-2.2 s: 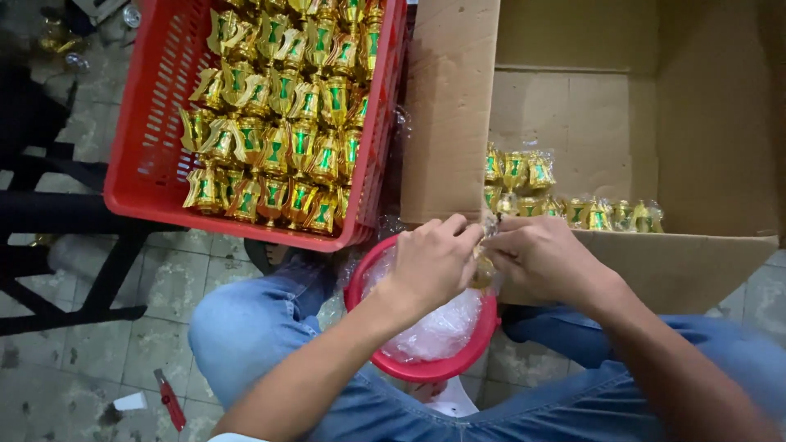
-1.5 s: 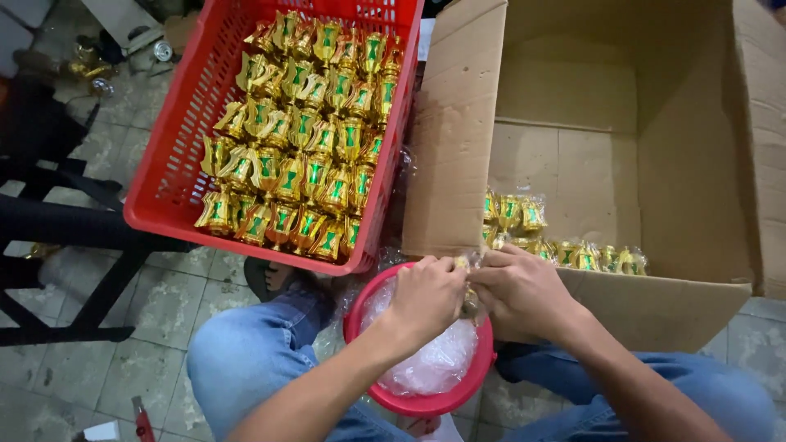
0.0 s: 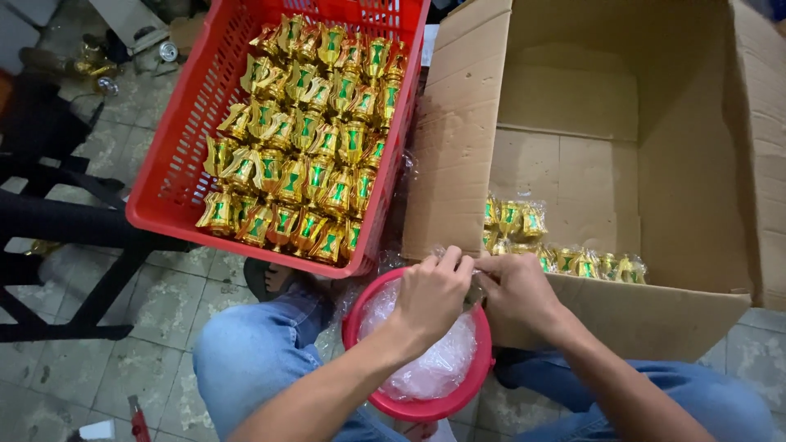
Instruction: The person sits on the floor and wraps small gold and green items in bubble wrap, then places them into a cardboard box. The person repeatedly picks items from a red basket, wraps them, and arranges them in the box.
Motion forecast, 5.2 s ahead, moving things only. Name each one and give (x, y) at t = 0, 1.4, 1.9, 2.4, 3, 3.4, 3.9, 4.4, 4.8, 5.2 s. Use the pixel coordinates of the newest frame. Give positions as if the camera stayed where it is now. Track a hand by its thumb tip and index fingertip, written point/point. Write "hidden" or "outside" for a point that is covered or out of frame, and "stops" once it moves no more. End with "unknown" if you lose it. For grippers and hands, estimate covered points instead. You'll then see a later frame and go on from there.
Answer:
gold and green trophy cup in clear plastic: (474, 289) (483, 276) (496, 280) (501, 270) (500, 278) (514, 281) (513, 286) (512, 288) (522, 294) (506, 280)
left hand: (459, 275)/(459, 276) (464, 253)/(510, 225) (465, 260)/(517, 238) (471, 250)/(518, 226) (484, 241)/(533, 239) (508, 277)/(500, 242) (511, 302)/(513, 241) (510, 304)/(513, 243) (517, 319)/(528, 251) (510, 301)/(509, 248)
right hand: (478, 279)/(465, 277) (482, 304)/(499, 262) (479, 304)/(512, 264) (487, 300)/(512, 253) (500, 305)/(487, 255) (505, 314)/(536, 262) (506, 305)/(541, 281) (507, 297)/(533, 269) (577, 298)/(585, 262) (547, 325)/(539, 253)

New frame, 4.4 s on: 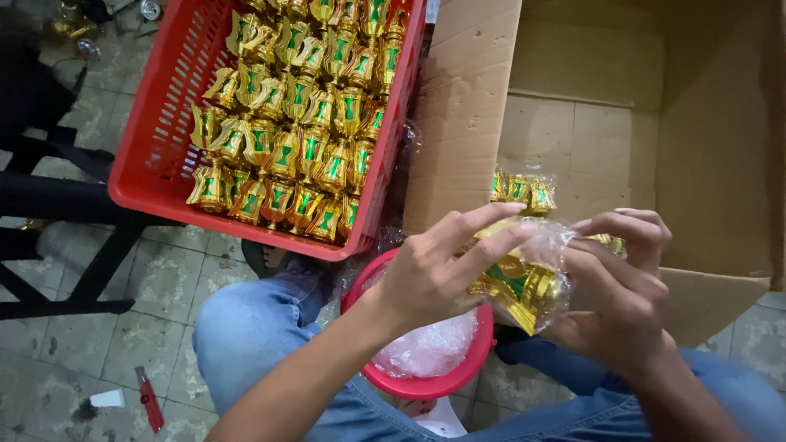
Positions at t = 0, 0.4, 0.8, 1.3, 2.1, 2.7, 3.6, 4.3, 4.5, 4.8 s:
gold and green trophy cup in clear plastic: (521, 277) (531, 285) (514, 269) (503, 221) (569, 195) (545, 209) (557, 198) stops
left hand: (518, 297)/(524, 230) (525, 314)/(540, 239) (518, 293)/(518, 235) (507, 246)/(479, 205) (540, 283)/(511, 234) (516, 275)/(487, 252) (432, 195)/(431, 170) (316, 204)/(311, 199) (277, 176)/(281, 187) (313, 179)/(308, 178)
right hand: (514, 288)/(544, 258) (594, 294)/(605, 254) (557, 319)/(552, 241) (521, 261)/(554, 192) (564, 192)/(572, 177) (537, 204)/(543, 186) (461, 326)/(468, 314) (460, 280)/(457, 285) (440, 175)/(451, 181) (430, 138)/(437, 147)

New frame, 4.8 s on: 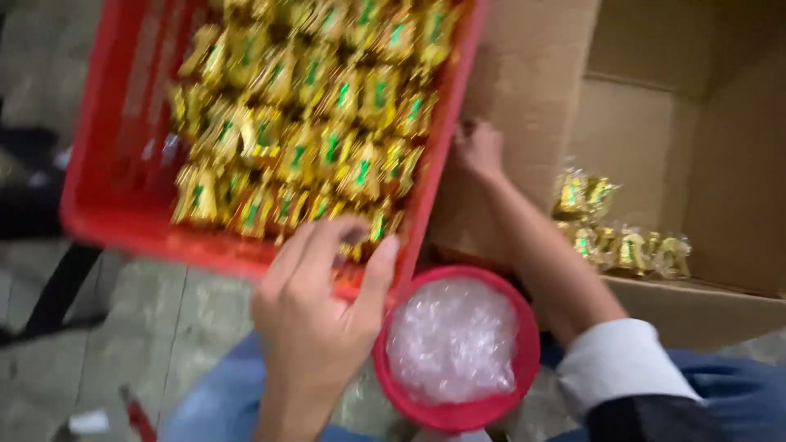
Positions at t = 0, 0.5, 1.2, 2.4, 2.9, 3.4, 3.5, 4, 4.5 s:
clear plastic bag: hidden (487, 164) (547, 222) (641, 216) (638, 237) (644, 248) (625, 247) (613, 254) (611, 263)
left hand: (386, 243)/(369, 231) (486, 248)/(461, 247) (556, 250)/(531, 266) (492, 165)/(482, 156) (479, 172)/(472, 178) (463, 172)/(476, 198) (456, 172)/(471, 192) (446, 185)/(466, 204) (545, 262)/(455, 168)
right hand: (454, 122)/(458, 131) (495, 154)/(505, 167) (586, 223)/(594, 207) (734, 367)/(781, 239) (721, 316)/(675, 257) outside/(729, 236) (684, 314)/(743, 317) (775, 354)/(732, 209) (671, 267)/(660, 257)

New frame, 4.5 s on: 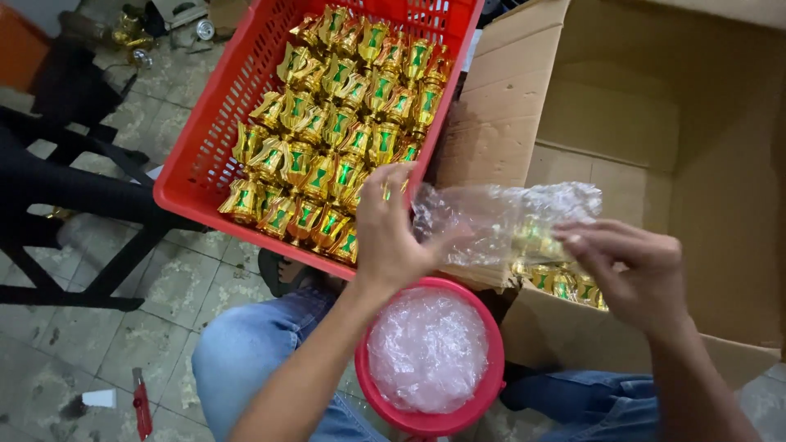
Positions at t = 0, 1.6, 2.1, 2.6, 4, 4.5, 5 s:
gold and green trophy cup: (242, 199) (242, 199) (238, 207) (260, 191) (597, 262) (568, 263) (557, 263)
clear plastic bag: (506, 222) hidden hidden hidden (513, 254) (534, 273) (552, 283)
left hand: (470, 228)/(417, 165) (564, 352)/(600, 307) unknown
right hand: (567, 246)/(560, 239) (484, 205)/(481, 206) (270, 220)/(230, 222) (281, 203)/(238, 167) (634, 305)/(636, 242) (592, 300)/(593, 244) (583, 293)/(592, 239)

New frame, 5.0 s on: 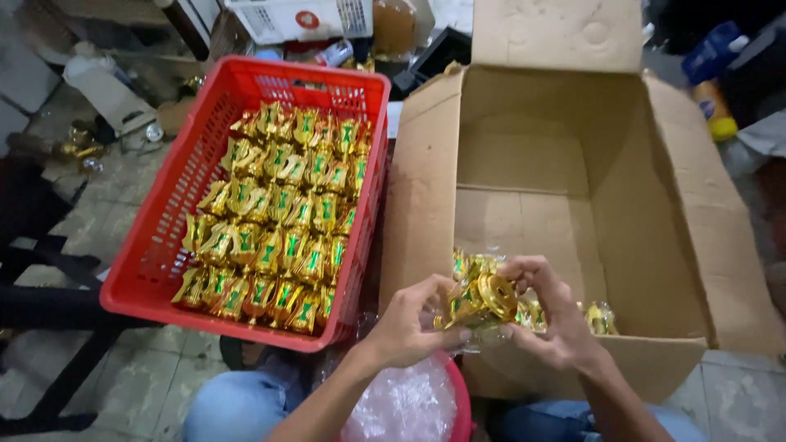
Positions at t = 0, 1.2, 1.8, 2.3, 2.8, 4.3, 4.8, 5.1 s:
gold and green trophy cup: (481, 301) (460, 291) (456, 298) (443, 308) (441, 313) (452, 298) (461, 324) (471, 320)
clear plastic bag: (479, 319) (460, 311) (455, 316) (446, 322) (446, 327) (457, 289) (472, 305) (487, 312)
left hand: (471, 334)/(464, 300) (462, 319)/(462, 285) (454, 312)/(462, 278) (446, 309)/(458, 281) (443, 314)/(447, 288) (455, 359)/(436, 266) (453, 355)/(457, 298) (463, 354)/(456, 295)
right hand: (506, 324)/(504, 275) (478, 328)/(473, 286) (489, 313)/(493, 304) (491, 307)/(492, 299) (491, 309)/(494, 303) (493, 280)/(497, 291) (516, 290)/(524, 298) (541, 285)/(549, 288)

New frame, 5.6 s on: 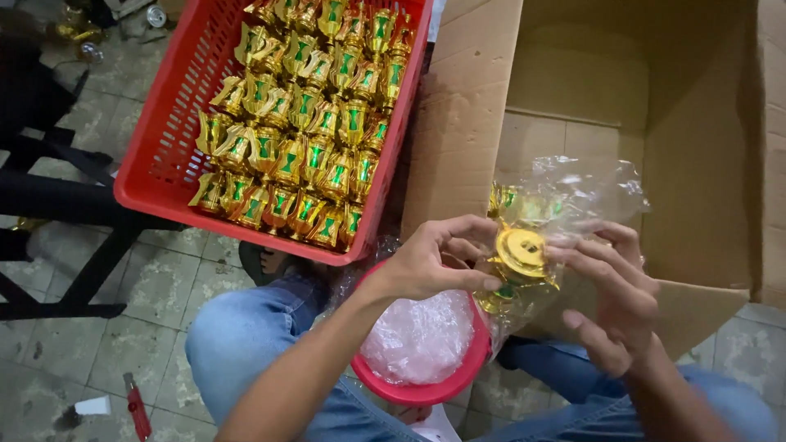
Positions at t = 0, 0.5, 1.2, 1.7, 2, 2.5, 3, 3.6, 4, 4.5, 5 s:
gold and green trophy cup: (517, 262) (517, 270) (494, 260) (498, 260) (511, 257) (500, 257) (517, 258) (506, 289) (492, 288) (483, 294) (482, 277)
clear plastic bag: (565, 223) (536, 240) (483, 237) (491, 232) (497, 216) (477, 231) (533, 222) (530, 248) (501, 254) (490, 264) (494, 259)
left hand: (494, 287)/(502, 237) (496, 289)/(510, 236) (458, 218)/(441, 218) (459, 218)/(461, 197) (508, 243)/(451, 262) (456, 218)/(437, 215) (495, 285)/(479, 211) (496, 309)/(497, 268) (481, 248)/(473, 231) (499, 240)/(485, 238) (491, 273)/(455, 245)
right hand: (571, 319)/(555, 260) (508, 302)/(536, 265) (490, 287)/(493, 256) (492, 285)/(495, 251) (498, 271)/(506, 243) (494, 275)/(489, 249) (512, 283)/(517, 243) (509, 316)/(514, 262) (481, 307)/(485, 268) (467, 303)/(473, 284) (469, 297)/(479, 269)

